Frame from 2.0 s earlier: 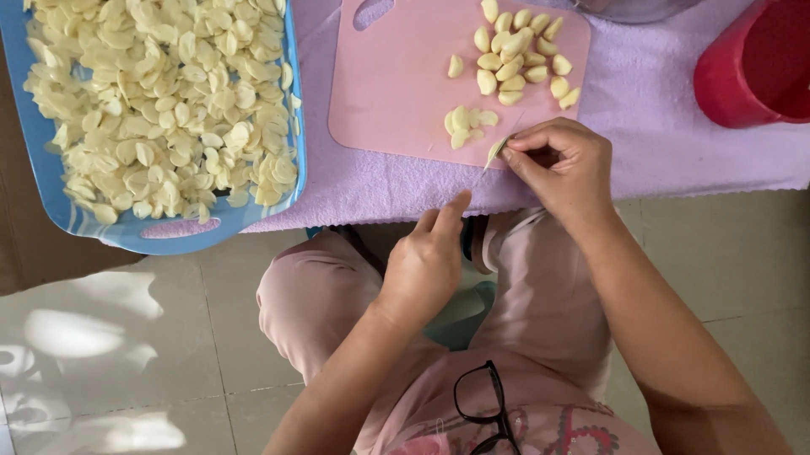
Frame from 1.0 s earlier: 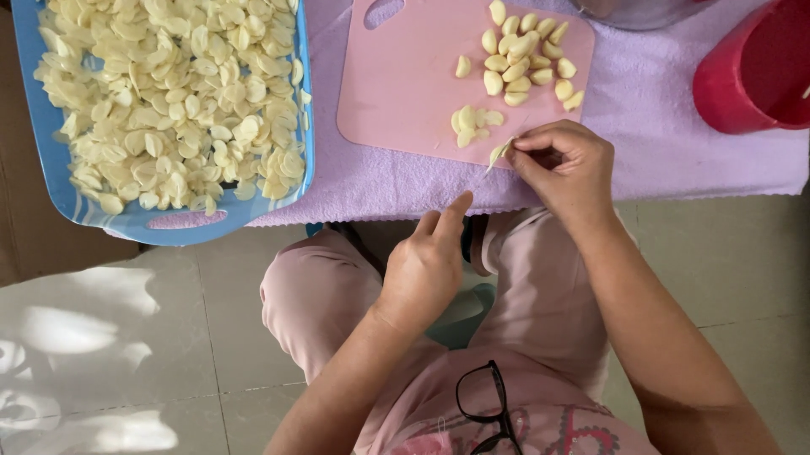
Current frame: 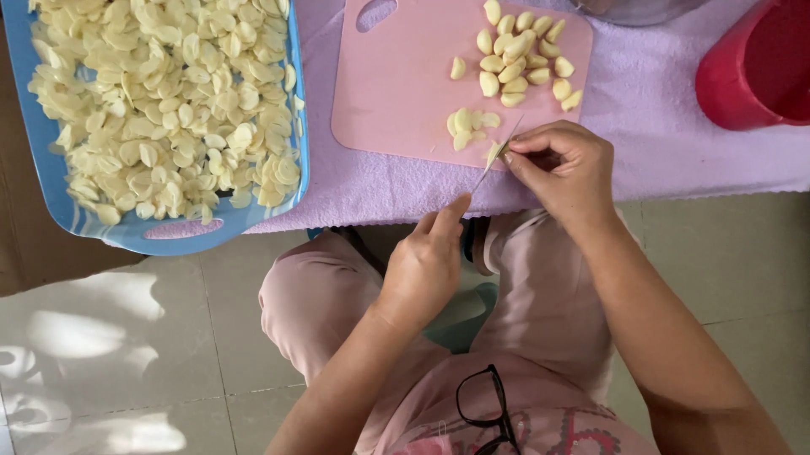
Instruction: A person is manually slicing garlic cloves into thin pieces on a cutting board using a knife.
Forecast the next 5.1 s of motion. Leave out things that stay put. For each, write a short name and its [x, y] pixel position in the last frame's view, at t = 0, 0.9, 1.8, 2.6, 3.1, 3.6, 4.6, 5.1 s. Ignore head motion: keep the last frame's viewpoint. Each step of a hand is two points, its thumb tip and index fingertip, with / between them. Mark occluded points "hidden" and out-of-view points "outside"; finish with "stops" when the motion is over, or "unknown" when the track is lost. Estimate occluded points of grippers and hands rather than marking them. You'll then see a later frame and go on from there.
left hand: [455, 230]/[467, 200] [447, 232]/[469, 196] [458, 218]/[474, 182] [451, 232]/[464, 202] [454, 227]/[464, 198] [451, 225]/[476, 184] [455, 234]/[475, 193] [449, 238]/[474, 191]

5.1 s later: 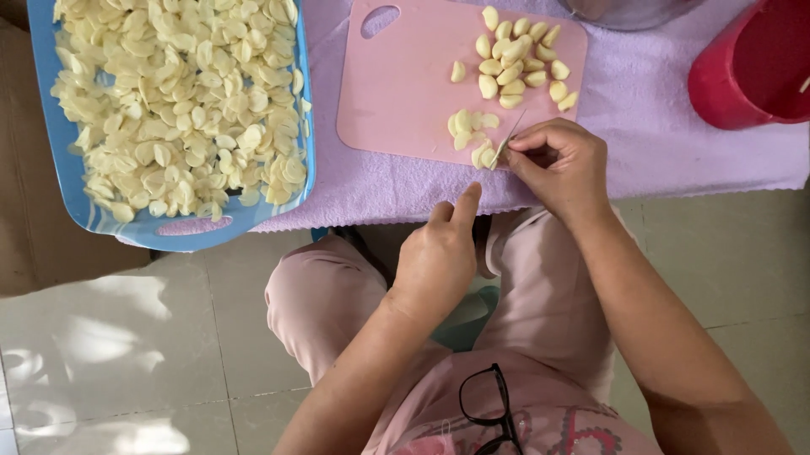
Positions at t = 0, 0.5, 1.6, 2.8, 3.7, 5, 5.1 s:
left hand: [450, 233]/[474, 187] [448, 231]/[463, 197] [457, 229]/[475, 185] [454, 233]/[464, 202] [466, 216]/[475, 186] [455, 237]/[464, 208] [455, 236]/[464, 207]

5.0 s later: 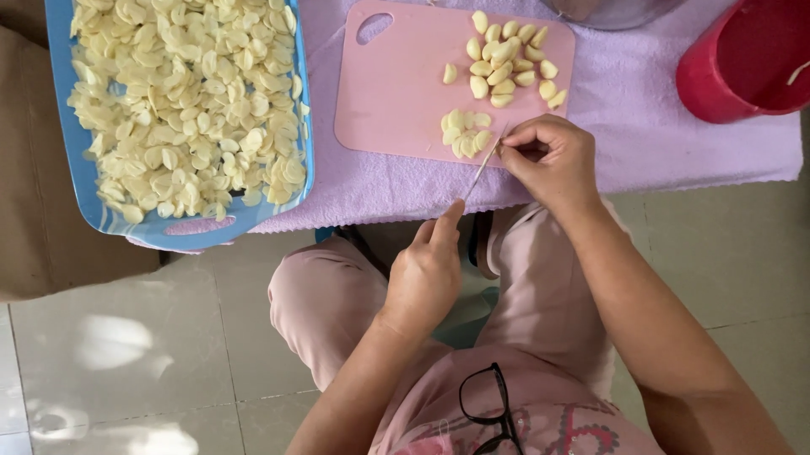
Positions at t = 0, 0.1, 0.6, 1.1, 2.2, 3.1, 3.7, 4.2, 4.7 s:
small knife: [477, 174] [476, 175] [482, 167] [485, 164] [482, 168] [486, 161] [479, 171] [463, 159] [464, 168]
left hand: [451, 235]/[459, 206] [450, 234]/[459, 205] [459, 221]/[467, 194] [456, 222]/[471, 184] [457, 227]/[464, 200] [460, 217]/[466, 189] [459, 216]/[467, 190] [438, 215]/[445, 185] [443, 221]/[449, 190]
right hand: [497, 149]/[506, 138] [498, 149]/[506, 138] [498, 149]/[506, 139] [497, 150]/[504, 142] [501, 147]/[507, 139] [497, 145]/[506, 136] [502, 146]/[513, 133] outside [534, 85]/[530, 69]

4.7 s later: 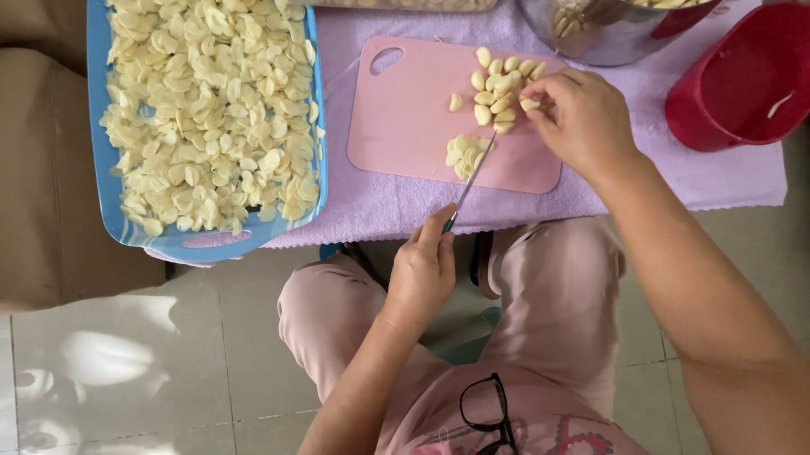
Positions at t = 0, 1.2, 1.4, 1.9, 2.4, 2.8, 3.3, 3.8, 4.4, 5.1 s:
small knife: [467, 187] [480, 197] [479, 197] [482, 190] [483, 190] [480, 197] [484, 187] [485, 192] [484, 190] [482, 196]
peeled garlic clove: [530, 104] [497, 173] stops
left hand: [447, 237]/[453, 208] [454, 248]/[462, 219] [452, 250]/[461, 222] [458, 242]/[466, 217] [453, 241]/[464, 214] [449, 253]/[461, 223] [459, 235]/[470, 205] [458, 245]/[468, 217] [457, 239]/[472, 206] [454, 250]/[463, 222]
right hand: [533, 113]/[529, 98] [501, 176]/[504, 167] stops

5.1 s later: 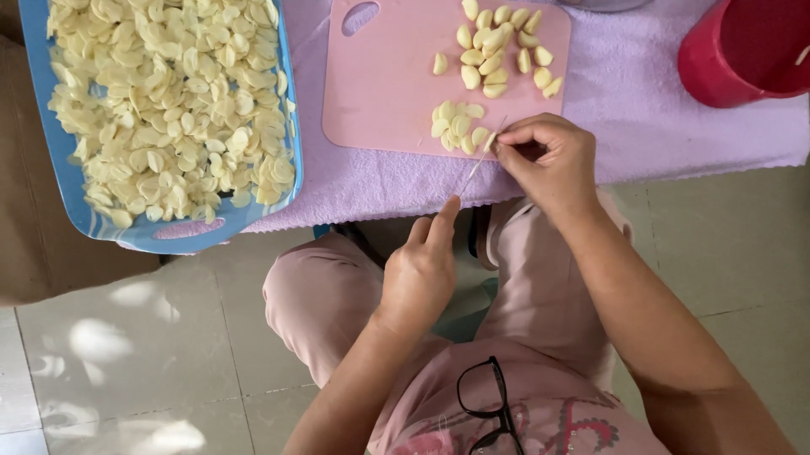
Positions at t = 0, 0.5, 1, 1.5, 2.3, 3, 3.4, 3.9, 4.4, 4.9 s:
small knife: [472, 172] [476, 165] [478, 163] [472, 172] [477, 164] [478, 162] [482, 159] [476, 167] [481, 155] [475, 164]
left hand: [444, 231]/[453, 201] [446, 222]/[461, 187] [449, 220]/[460, 190] [446, 230]/[455, 201] [451, 221]/[460, 192] [449, 220]/[462, 187] [454, 216]/[464, 187] [449, 224]/[458, 195] [455, 206]/[464, 176] [442, 222]/[457, 190]

